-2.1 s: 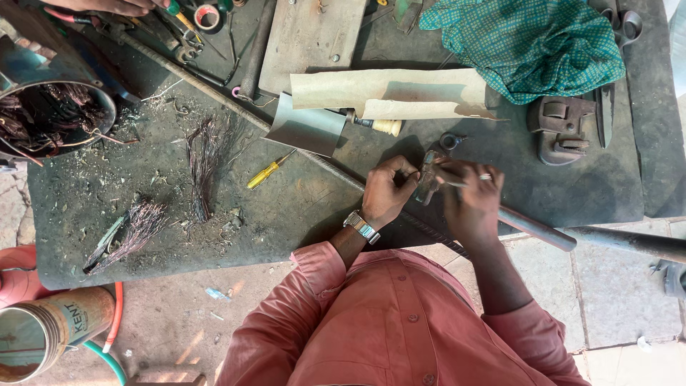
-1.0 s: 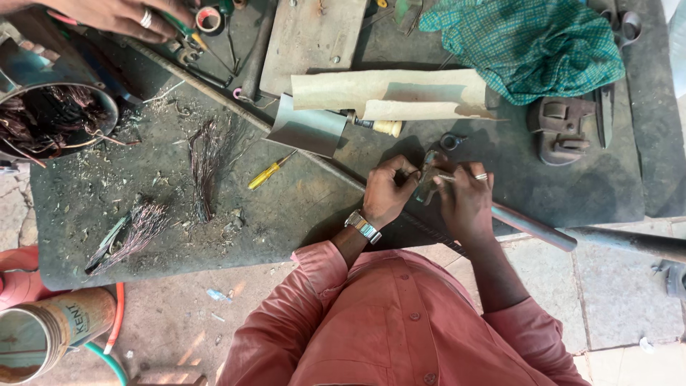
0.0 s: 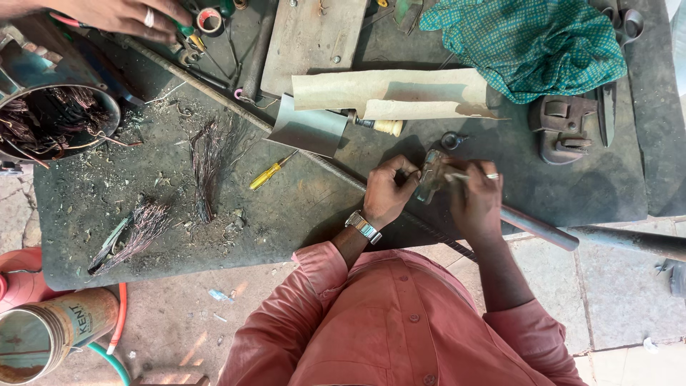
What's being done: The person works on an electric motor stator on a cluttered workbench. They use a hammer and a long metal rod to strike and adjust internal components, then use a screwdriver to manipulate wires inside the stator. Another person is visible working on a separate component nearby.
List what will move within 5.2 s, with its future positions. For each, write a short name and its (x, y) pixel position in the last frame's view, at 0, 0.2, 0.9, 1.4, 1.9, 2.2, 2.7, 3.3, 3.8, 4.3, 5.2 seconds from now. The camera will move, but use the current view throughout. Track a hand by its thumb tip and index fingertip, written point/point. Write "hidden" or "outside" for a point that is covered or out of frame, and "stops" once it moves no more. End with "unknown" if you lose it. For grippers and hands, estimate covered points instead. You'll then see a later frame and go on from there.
flat dark metal bar: (456, 172) (486, 154) (475, 161) (475, 162) (472, 166) stops
left hand: (418, 175)/(415, 173) (415, 173)/(417, 169) (412, 176)/(424, 157) (419, 171)/(423, 160) (423, 173)/(418, 178) (419, 178)/(417, 181) (417, 181)/(423, 177) (419, 186)/(426, 184) (417, 187)/(425, 187) (418, 185)/(424, 182) (415, 184)/(418, 182)
right hand: (450, 175)/(454, 169) (474, 170)/(481, 164) (478, 172)/(484, 163) (479, 174)/(486, 158) (472, 183)/(481, 163) stops

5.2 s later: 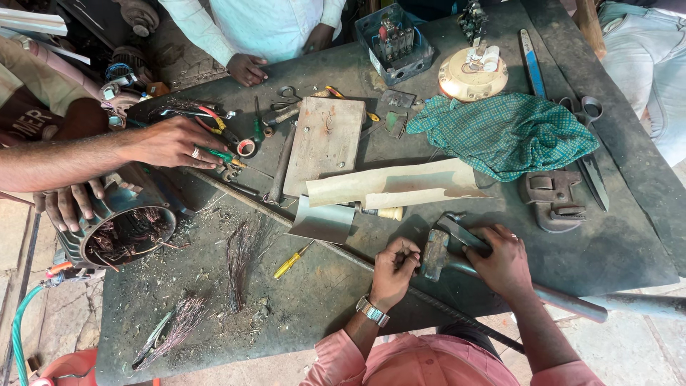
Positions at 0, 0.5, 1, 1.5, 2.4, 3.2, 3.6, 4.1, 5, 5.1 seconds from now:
left hand: (417, 256)/(418, 254) (417, 256)/(419, 254) (415, 256)/(418, 254) (418, 251)/(418, 255) (419, 253)/(421, 249) (419, 250)/(419, 249) (421, 252)/(420, 250) (418, 255)/(420, 251) (430, 277)/(436, 265) (428, 278)/(435, 265)

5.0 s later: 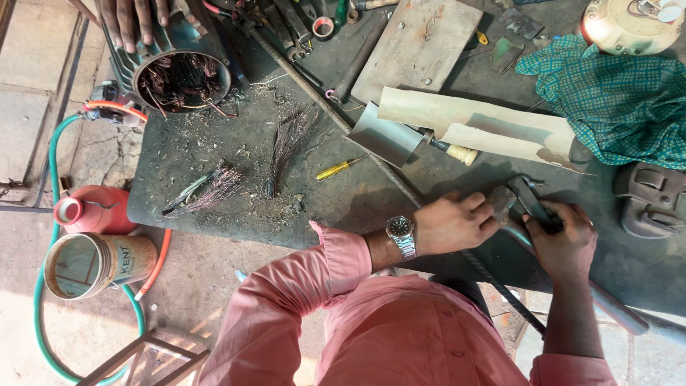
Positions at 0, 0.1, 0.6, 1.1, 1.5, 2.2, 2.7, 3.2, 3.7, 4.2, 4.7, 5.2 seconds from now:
flat dark metal bar: (533, 204) (534, 204) (538, 202) (548, 199) hidden hidden hidden hidden hidden hidden hidden hidden
copper wire bundle with white sleeve: (204, 191) (204, 191) (204, 191) (204, 191) (204, 191) (204, 191) (204, 191) (204, 191) (244, 167) (255, 187) (253, 168) (260, 171)
dark copper wire bundle: (286, 150) (286, 150) (286, 150) (286, 150) (286, 150) (286, 150) (286, 150) (286, 150) (286, 150) (286, 150) (286, 150) (321, 134)
left hand: (475, 231)/(488, 221) (472, 232)/(485, 221) (372, 258)/(377, 254) (356, 313)/(354, 305) (369, 363)/(358, 338) (285, 295)/(289, 291) (249, 328)/(244, 329) (234, 209)/(233, 206) (233, 186)/(223, 159) (231, 206)/(231, 173) (230, 192)/(236, 179) (251, 191)/(257, 195)
right hand: (528, 215)/(543, 206) (529, 219)/(543, 209) (535, 215)/(548, 205) (549, 215)/(556, 204) (433, 252)/(437, 242) (152, 350)/(142, 343) (178, 280)/(187, 277) (269, 223)/(273, 217) (282, 211)/(284, 207) (278, 149)/(291, 124) (313, 169)/(332, 156) (315, 163)/(347, 114)

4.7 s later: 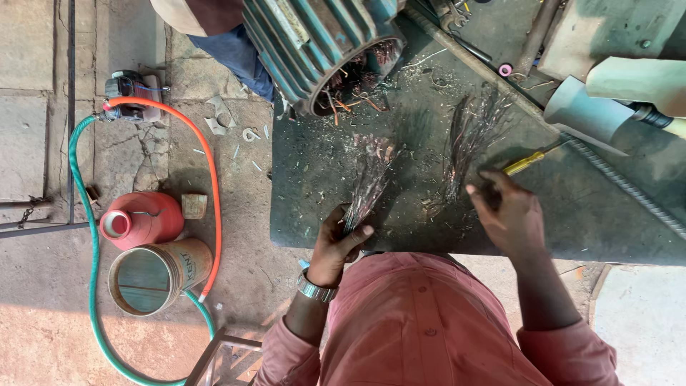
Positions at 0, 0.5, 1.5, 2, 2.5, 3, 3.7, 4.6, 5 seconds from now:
copper wire bundle with white sleeve: (364, 191) (373, 193) (385, 193) (384, 191) (388, 191) (401, 189) (381, 188) (392, 183) (400, 186)
dark copper wire bundle: (467, 145) (468, 146) (532, 166) (491, 193) (482, 199) (475, 201) (478, 192) (476, 209) (481, 205)
left hand: (365, 229)/(359, 210) (390, 223)/(392, 225) (420, 225)/(416, 216) (440, 209)/(421, 189) (441, 209)/(428, 193) (438, 209)/(424, 193) (432, 221)/(422, 209) (418, 218)/(409, 204) (423, 217)/(413, 201)
right hand: (468, 188)/(483, 169) (448, 177)/(492, 119) (524, 190)/(516, 179) (489, 225)/(482, 207) (484, 230)/(476, 209) (479, 230)/(472, 207) (477, 220)/(475, 193) (474, 227)/(473, 198) (480, 223)/(476, 198)

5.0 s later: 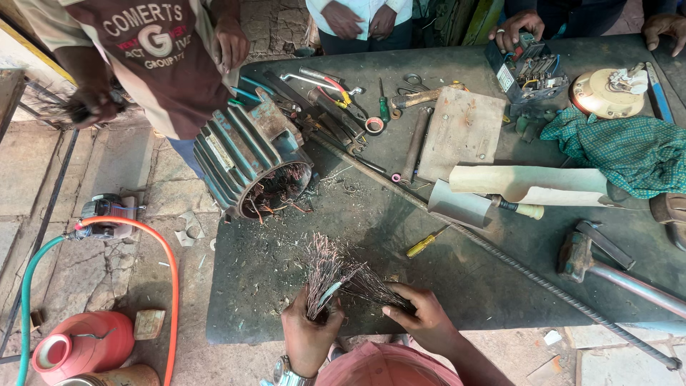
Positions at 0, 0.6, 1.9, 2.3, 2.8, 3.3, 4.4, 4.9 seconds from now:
copper wire bundle with white sleeve: (325, 281) (325, 284) (307, 284) (310, 281) (321, 281) (318, 279) (327, 277) (327, 279)
dark copper wire bundle: (373, 287) (380, 287) (377, 274) stops
left hand: (335, 304)/(327, 290) (339, 304)/(333, 293) (336, 299)/(328, 294) (342, 303)/(333, 298) (345, 315)/(339, 303) (344, 308)/(339, 303) (338, 306)/(335, 292) (342, 309)/(336, 287)

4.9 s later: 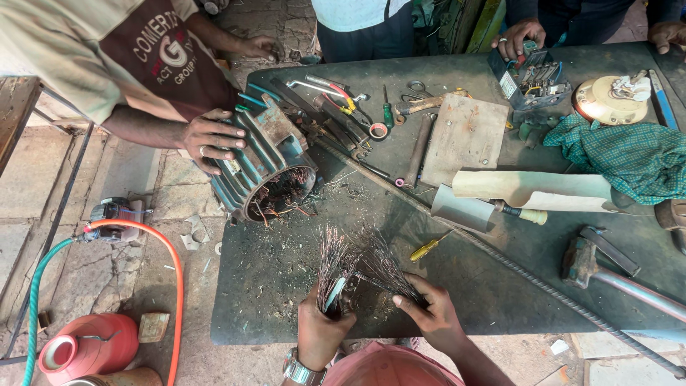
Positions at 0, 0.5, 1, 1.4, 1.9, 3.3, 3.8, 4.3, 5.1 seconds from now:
copper wire bundle with white sleeve: (334, 279) (333, 278) (324, 280) (315, 274) (326, 259) (387, 237) (465, 168) (426, 155) (423, 153)
dark copper wire bundle: (388, 272) (389, 269) (392, 270) (383, 286) (434, 235) (404, 233) (474, 164) (436, 146) (445, 122)
left hand: (349, 309)/(343, 287) (361, 308)/(346, 290) (344, 298)/(337, 290) (339, 288)/(322, 270) (345, 275)/(340, 268) (388, 292)/(373, 256) (320, 310)/(315, 282) (340, 315)/(323, 285) (321, 319)/(307, 296)
right hand: (396, 298)/(394, 279) (396, 298)/(393, 277) (402, 296)/(399, 277) (409, 313)/(406, 293) (428, 266)/(428, 260) (390, 274)/(397, 246) (464, 197)/(486, 174) (445, 164)/(443, 133) (453, 148)/(458, 124)

